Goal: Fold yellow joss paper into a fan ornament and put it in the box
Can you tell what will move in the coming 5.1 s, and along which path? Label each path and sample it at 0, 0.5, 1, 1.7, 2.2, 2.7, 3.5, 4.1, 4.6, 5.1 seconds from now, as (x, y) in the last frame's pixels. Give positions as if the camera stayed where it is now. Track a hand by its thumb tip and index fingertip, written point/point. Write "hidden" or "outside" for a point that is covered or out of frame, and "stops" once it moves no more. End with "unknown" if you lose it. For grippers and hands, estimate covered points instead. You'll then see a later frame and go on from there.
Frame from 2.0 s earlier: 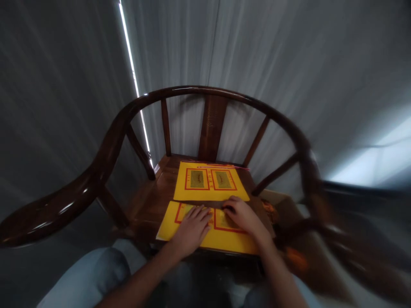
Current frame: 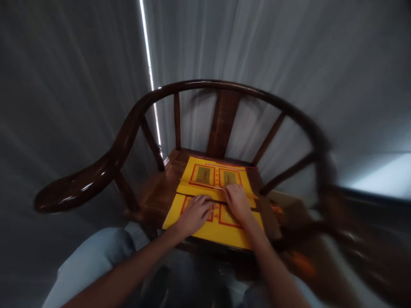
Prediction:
yellow joss paper sheet with gold squares: (215, 220) (196, 225) stops
yellow joss paper sheet with gold squares: (217, 178) (209, 181) (218, 209) (218, 204) (219, 203) (211, 210) (218, 238) (211, 257) (214, 262) (212, 259)
left hand: (212, 210)/(217, 207) (211, 189)/(212, 182) (207, 191)/(204, 190) (205, 191)/(204, 187) (203, 189)/(204, 186) unknown
right hand: (224, 191)/(221, 193) (233, 199)/(227, 194) (258, 208)/(255, 211) (253, 216)/(255, 208) (244, 217)/(241, 211) (228, 250)/(209, 224) (243, 199)/(248, 195) (220, 208)/(221, 199) (231, 205)/(229, 202) (230, 203)/(229, 201)

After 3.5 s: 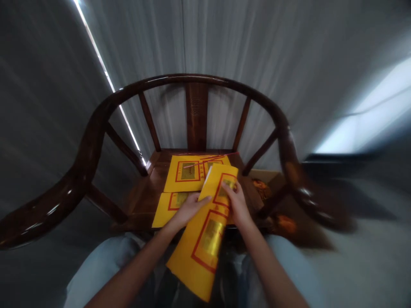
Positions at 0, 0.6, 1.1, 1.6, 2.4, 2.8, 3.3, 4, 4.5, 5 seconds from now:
yellow joss paper sheet with gold squares: (207, 222) (203, 241) (206, 244) (204, 242) (207, 243) (210, 245) (211, 245) (210, 241) stops
left hand: (212, 196)/(213, 198) (197, 188)/(194, 183) (200, 189)/(197, 185) (198, 186)/(195, 184) (198, 187)/(195, 185) (197, 188)/(195, 185) (196, 189)/(194, 185) (198, 186)/(200, 189) (203, 198)/(203, 200) (200, 190)/(198, 193)
right hand: (223, 183)/(228, 178) (204, 196)/(205, 188) (214, 191)/(213, 189) (213, 190)/(213, 189) (214, 190)/(214, 189) (221, 185)/(219, 187) (219, 186)/(218, 188) (222, 184)/(220, 185) (222, 183)/(220, 185) (219, 184)/(217, 188)

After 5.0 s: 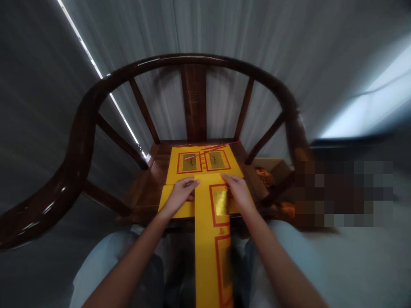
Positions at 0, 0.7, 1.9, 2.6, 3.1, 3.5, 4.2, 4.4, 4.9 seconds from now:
yellow joss paper sheet with gold squares: (213, 231) (206, 231) (205, 215) (207, 205) (210, 200) (213, 198) (212, 198) (214, 192) (211, 187)
left hand: (201, 181)/(200, 184) (196, 175)/(193, 173) (200, 185)/(199, 187) (199, 187)/(197, 187) (199, 188)/(196, 186) (202, 188)/(199, 186) (203, 190)/(199, 189) (204, 190)/(201, 191) (201, 185)/(198, 186)
right hand: (222, 174)/(220, 179) (214, 180)/(214, 183) (218, 180)/(214, 187) (218, 180)/(217, 187) (220, 180)/(217, 186) (221, 178)/(219, 184) (217, 184)/(216, 185) (217, 178)/(216, 181) (219, 176)/(218, 182)

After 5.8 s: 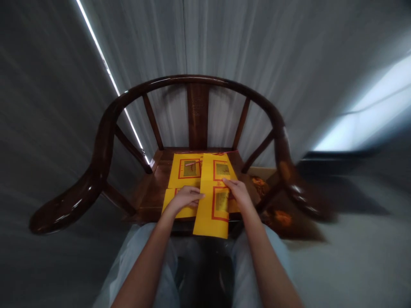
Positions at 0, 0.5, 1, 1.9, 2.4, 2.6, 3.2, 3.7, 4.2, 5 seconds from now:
yellow joss paper sheet with gold squares: (215, 187) (211, 184) (212, 179) (214, 171) (216, 170) (218, 172) (218, 176) (216, 173) (221, 169) (219, 169)
left hand: (210, 195)/(206, 194) (204, 193)/(200, 194) (204, 190)/(200, 191) (207, 191)/(203, 188) (207, 195)/(203, 195) (207, 192)/(203, 194) (197, 183)/(195, 183) (197, 176)/(196, 175) (201, 177)/(200, 185) (202, 188)/(202, 172)
right hand: (222, 178)/(221, 181) (216, 179)/(214, 183) (217, 181)/(215, 185) (216, 182)/(215, 182) (218, 180)/(217, 182) (219, 179)/(217, 183) (207, 202)/(208, 205) (202, 192)/(202, 202) (200, 186)/(199, 200) (216, 176)/(212, 191)

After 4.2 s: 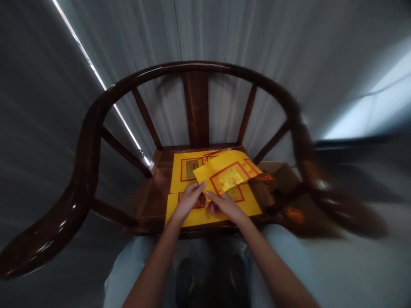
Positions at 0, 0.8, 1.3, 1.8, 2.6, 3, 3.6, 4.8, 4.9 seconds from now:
yellow joss paper sheet with gold squares: (229, 169) (226, 169) (229, 173) (227, 173) (213, 189) (209, 205) (213, 207) (216, 212) (218, 213)
left hand: (206, 180)/(206, 188) (209, 192)/(207, 174) (203, 202)/(215, 188) (205, 197)/(213, 181) (185, 200)/(189, 195) (193, 206)/(196, 202) (196, 194)/(195, 196) (210, 199)/(208, 194) (211, 199)/(209, 196)
right hand: (206, 191)/(206, 206) (223, 177)/(220, 194) (228, 178)/(224, 194) (226, 175)/(221, 188) (248, 183)/(242, 174) (249, 179)/(244, 173) (242, 187)/(239, 189) (222, 196)/(224, 194) (223, 196)/(224, 194)

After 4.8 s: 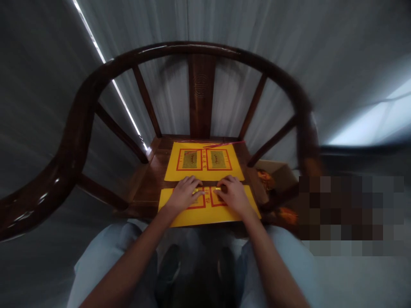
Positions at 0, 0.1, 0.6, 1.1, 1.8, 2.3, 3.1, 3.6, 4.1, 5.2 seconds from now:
left hand: (204, 191)/(202, 186) (204, 191)/(203, 187) (203, 191)/(201, 189) (205, 190)/(202, 190) (203, 194)/(201, 193) (203, 195)/(202, 194) (201, 196)/(201, 192) (200, 196)/(205, 194) (198, 196)/(204, 192) (206, 225)/(213, 193)
right hand: (216, 189)/(218, 188) (217, 189)/(218, 187) (219, 189)/(217, 188) (215, 190)/(216, 188) (217, 193)/(216, 191) (217, 193)/(216, 193) (214, 192)/(212, 192) (212, 192)/(212, 191) (213, 190)/(210, 190) (213, 177)/(214, 170)

